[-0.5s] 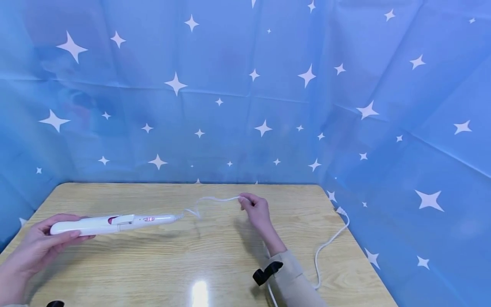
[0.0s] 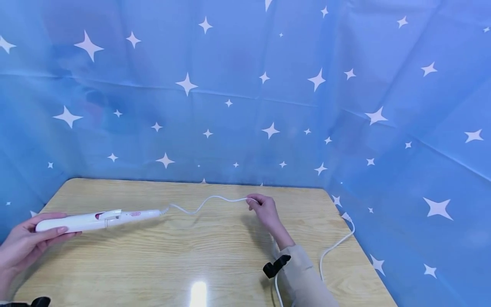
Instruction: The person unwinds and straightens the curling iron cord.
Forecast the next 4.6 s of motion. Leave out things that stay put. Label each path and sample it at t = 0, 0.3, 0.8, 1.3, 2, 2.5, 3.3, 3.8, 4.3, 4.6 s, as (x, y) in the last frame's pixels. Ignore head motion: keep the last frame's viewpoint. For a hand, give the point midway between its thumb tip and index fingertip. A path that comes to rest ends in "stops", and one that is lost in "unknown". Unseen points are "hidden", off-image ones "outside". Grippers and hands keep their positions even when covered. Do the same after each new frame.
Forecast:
white curling iron: (100, 220) (97, 216) (101, 218) (101, 212) (104, 210) stops
white power cord: (250, 200) (247, 201) (244, 210) (242, 214) (257, 239) stops
left hand: (70, 223) (71, 218) (74, 212) (73, 207) (71, 203) (66, 202) (102, 202) (104, 208) (105, 212) (106, 214)
right hand: (252, 199) (250, 201) (246, 211) (243, 215) (253, 216) (267, 216) (298, 226) (312, 237) (330, 245) (333, 247)

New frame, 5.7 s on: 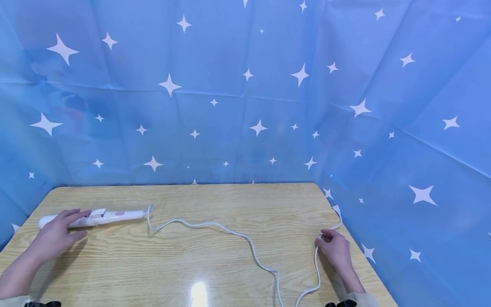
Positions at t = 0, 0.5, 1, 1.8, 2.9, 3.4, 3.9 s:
left hand: (92, 221) (90, 222) (90, 222) (91, 220) (106, 219) (121, 217) (114, 218)
right hand: (326, 236) (318, 235) (311, 236) (307, 234) (294, 220) (244, 220) (241, 230)

